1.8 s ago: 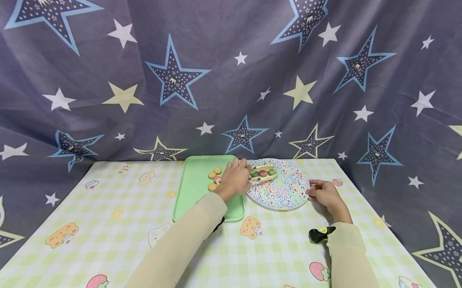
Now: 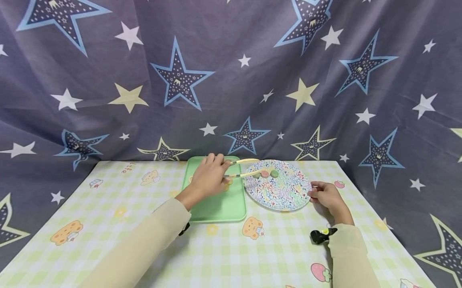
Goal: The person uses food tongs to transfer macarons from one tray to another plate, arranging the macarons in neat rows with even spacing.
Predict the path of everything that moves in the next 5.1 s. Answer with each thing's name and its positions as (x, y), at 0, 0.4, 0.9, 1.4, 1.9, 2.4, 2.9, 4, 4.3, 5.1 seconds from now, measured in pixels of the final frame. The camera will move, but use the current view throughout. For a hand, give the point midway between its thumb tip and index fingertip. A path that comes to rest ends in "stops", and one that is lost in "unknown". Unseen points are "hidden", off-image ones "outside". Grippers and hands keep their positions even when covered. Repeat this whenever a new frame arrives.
yellow-tipped food tongs: (239, 168) (228, 174) (216, 185) (200, 188) (194, 191) (193, 192) (193, 192) (194, 181) (196, 178) (214, 173)
yellow macaron: (214, 187) (214, 187) (214, 187) (214, 187) (214, 187) (215, 187) (215, 186) (214, 176) (216, 172) (234, 168)
left hand: (225, 170) (215, 177) (203, 187) (187, 191) (181, 194) (179, 194) (179, 193) (178, 183) (181, 180) (201, 175)

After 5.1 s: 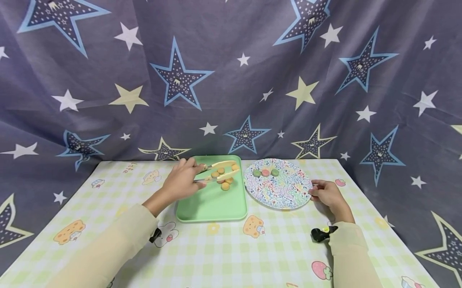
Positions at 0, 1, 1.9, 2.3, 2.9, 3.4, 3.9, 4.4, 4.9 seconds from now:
yellow-tipped food tongs: (214, 172) (239, 179) (243, 181) (243, 181) (243, 180) (236, 174) (221, 173) (207, 173) (196, 175)
yellow macaron: (235, 167) (257, 176) (258, 179) stops
left hand: (201, 175) (225, 180) (228, 180) (228, 180) (228, 179) (221, 175) (208, 174) (194, 175) (182, 176)

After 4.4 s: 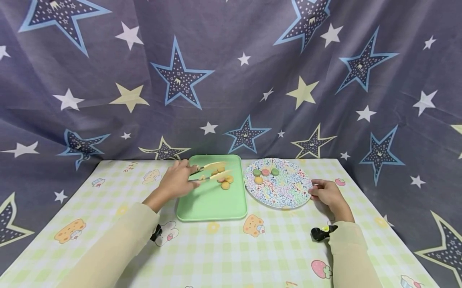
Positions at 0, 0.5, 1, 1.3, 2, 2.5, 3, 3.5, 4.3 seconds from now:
yellow-tipped food tongs: (207, 172) (196, 174) (193, 177) (195, 178) (196, 178) (195, 178) (196, 172) (203, 171) (218, 171)
yellow macaron: (214, 173) (214, 173) (214, 173) (214, 173) (215, 172) (215, 172) (215, 167) (223, 165) (238, 166)
left hand: (194, 174) (183, 175) (179, 178) (180, 179) (182, 179) (181, 178) (182, 173) (190, 171) (205, 172)

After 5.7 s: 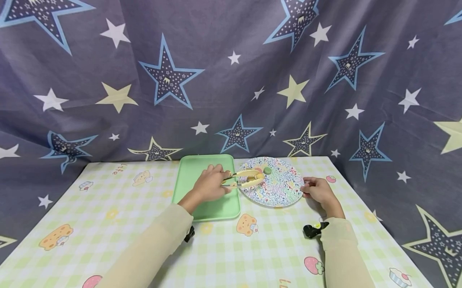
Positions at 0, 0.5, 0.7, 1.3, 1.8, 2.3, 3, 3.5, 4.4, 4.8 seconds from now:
yellow-tipped food tongs: (243, 178) (245, 180) (245, 180) (245, 181) (239, 176) (223, 171) (204, 169) (196, 170) stops
left hand: (226, 180) (229, 180) (229, 180) (230, 180) (225, 177) (208, 174) (192, 172) (184, 172) stops

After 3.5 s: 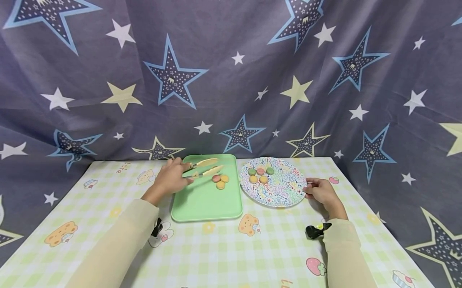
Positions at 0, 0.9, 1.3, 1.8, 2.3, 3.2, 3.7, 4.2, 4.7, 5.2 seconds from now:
yellow-tipped food tongs: (199, 170) (197, 173) (198, 173) (198, 173) (200, 168) (221, 168) (231, 169) (244, 173) (252, 177) (255, 179)
yellow macaron: (216, 169) (216, 169) (216, 168) (216, 168) (218, 163) (240, 163) (250, 166) (262, 171) (271, 175) (271, 177)
left hand: (187, 171) (184, 173) (185, 173) (185, 172) (186, 168) (207, 169) (216, 171) (226, 174) (236, 177) (238, 179)

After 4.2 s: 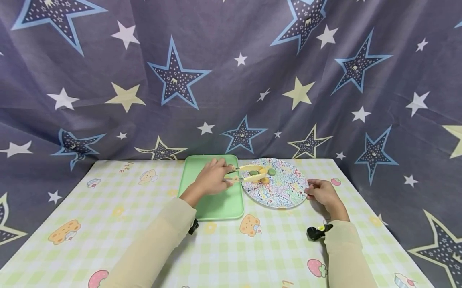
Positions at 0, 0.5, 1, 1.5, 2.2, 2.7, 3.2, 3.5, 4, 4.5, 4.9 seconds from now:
yellow-tipped food tongs: (246, 174) (254, 178) (257, 180) (259, 180) (258, 180) (257, 176) (243, 175) (232, 175) (217, 181) (209, 185) (203, 186)
yellow macaron: (263, 171) (272, 176) (273, 178) stops
left hand: (228, 174) (237, 178) (240, 180) (242, 179) (243, 179) (240, 176) (225, 177) (216, 178) (204, 183) (196, 186) (190, 189)

